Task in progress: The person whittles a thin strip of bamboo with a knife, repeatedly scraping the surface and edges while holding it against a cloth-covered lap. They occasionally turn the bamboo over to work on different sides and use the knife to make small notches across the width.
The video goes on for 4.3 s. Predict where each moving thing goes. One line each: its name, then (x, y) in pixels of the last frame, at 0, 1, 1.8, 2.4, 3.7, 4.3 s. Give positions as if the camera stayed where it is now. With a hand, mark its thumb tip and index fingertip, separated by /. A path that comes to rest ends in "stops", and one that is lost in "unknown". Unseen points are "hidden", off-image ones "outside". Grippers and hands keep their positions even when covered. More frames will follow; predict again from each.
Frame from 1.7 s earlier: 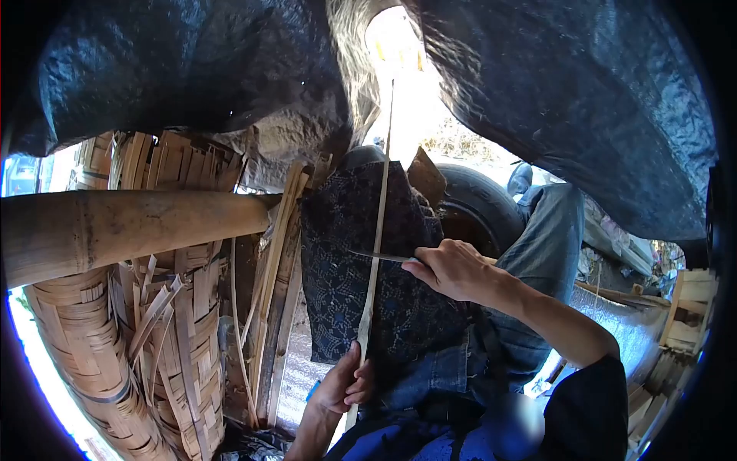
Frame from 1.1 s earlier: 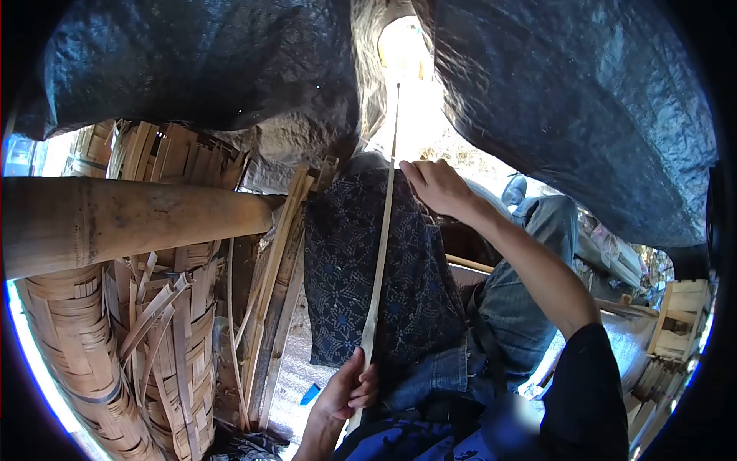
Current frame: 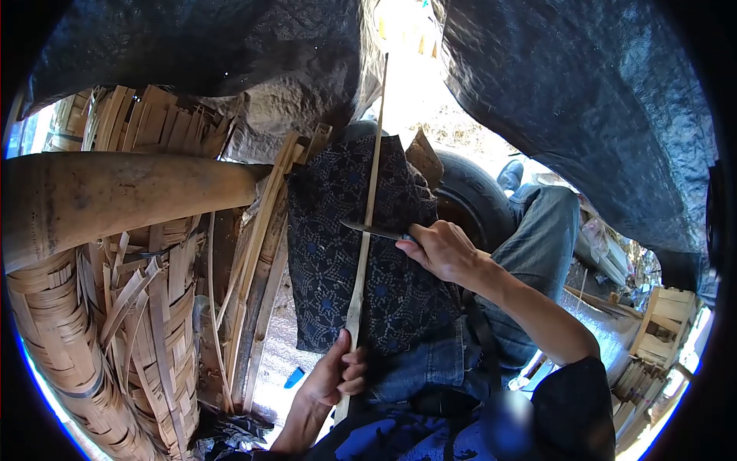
thin tapered bamboo strip: (364, 251) (373, 252) (383, 254) (381, 258) (389, 259) (382, 253)
small steel knife: (398, 236) (390, 166) (418, 232) (416, 142) (415, 226) (432, 149)
left hand: (338, 328)/(346, 362) (344, 333)/(352, 368) (355, 327)/(360, 356) (351, 332)/(362, 364) (364, 332)/(367, 360) (347, 332)/(356, 365)
right hand: (396, 246)/(422, 247) (386, 172)/(408, 190) (413, 239)/(435, 244) (409, 149)/(424, 167) (416, 230)/(436, 247) (431, 153)/(442, 177)

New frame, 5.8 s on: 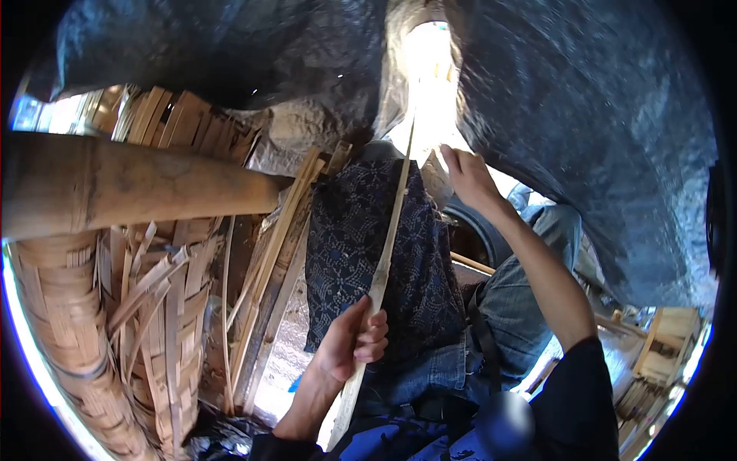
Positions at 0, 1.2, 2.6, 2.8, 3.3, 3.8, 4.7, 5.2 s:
thin tapered bamboo strip: (388, 248) (410, 260) (401, 254) (391, 245) (380, 249) (381, 245) (400, 255) (412, 261)
small steel knife: (443, 150) (420, 231) (421, 222) (420, 219) (412, 246) (403, 217) (428, 271) (436, 277)
left hand: (360, 294)/(365, 325) (392, 301)/(400, 328) (376, 300)/(378, 329) (364, 296)/(365, 326) (358, 297)/(354, 330) (359, 297)/(356, 329) (377, 301)/(387, 324) (398, 306)/(405, 322)
right hand: (444, 147)/(449, 167) (417, 237)/(440, 254) (420, 226)/(441, 247) (425, 226)/(437, 242) (413, 253)/(433, 260) (404, 225)/(427, 236) (431, 278)/(451, 285) (435, 285)/(455, 295)

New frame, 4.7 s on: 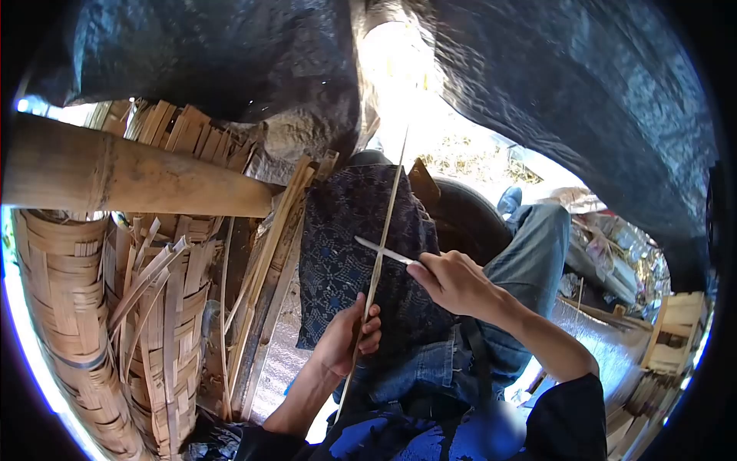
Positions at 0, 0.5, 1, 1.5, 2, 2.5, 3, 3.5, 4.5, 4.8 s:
thin tapered bamboo strip: (381, 248) (394, 254) (399, 247) (381, 242) (375, 247) (376, 244) (369, 238) (375, 250) stops
small steel knife: (409, 262) (420, 271) (419, 170) (410, 255) (406, 251) (398, 239) (395, 207) (395, 261) (394, 263) (396, 241)
left hand: (361, 293)/(371, 315) (382, 297)/(390, 314) (383, 299)/(390, 316) (360, 290)/(368, 319) (362, 290)/(368, 315) (361, 291)/(367, 316) (353, 295)/(369, 320) (361, 301)/(372, 322) stops
right hand: (411, 267)/(433, 276) (419, 277)/(441, 288) (419, 172)/(433, 193) (413, 257)/(430, 268) (406, 254)/(435, 269) (399, 246)/(425, 253) (399, 212)/(414, 227) (394, 267)/(425, 279) (395, 269)/(422, 277) (394, 251)/(421, 262)

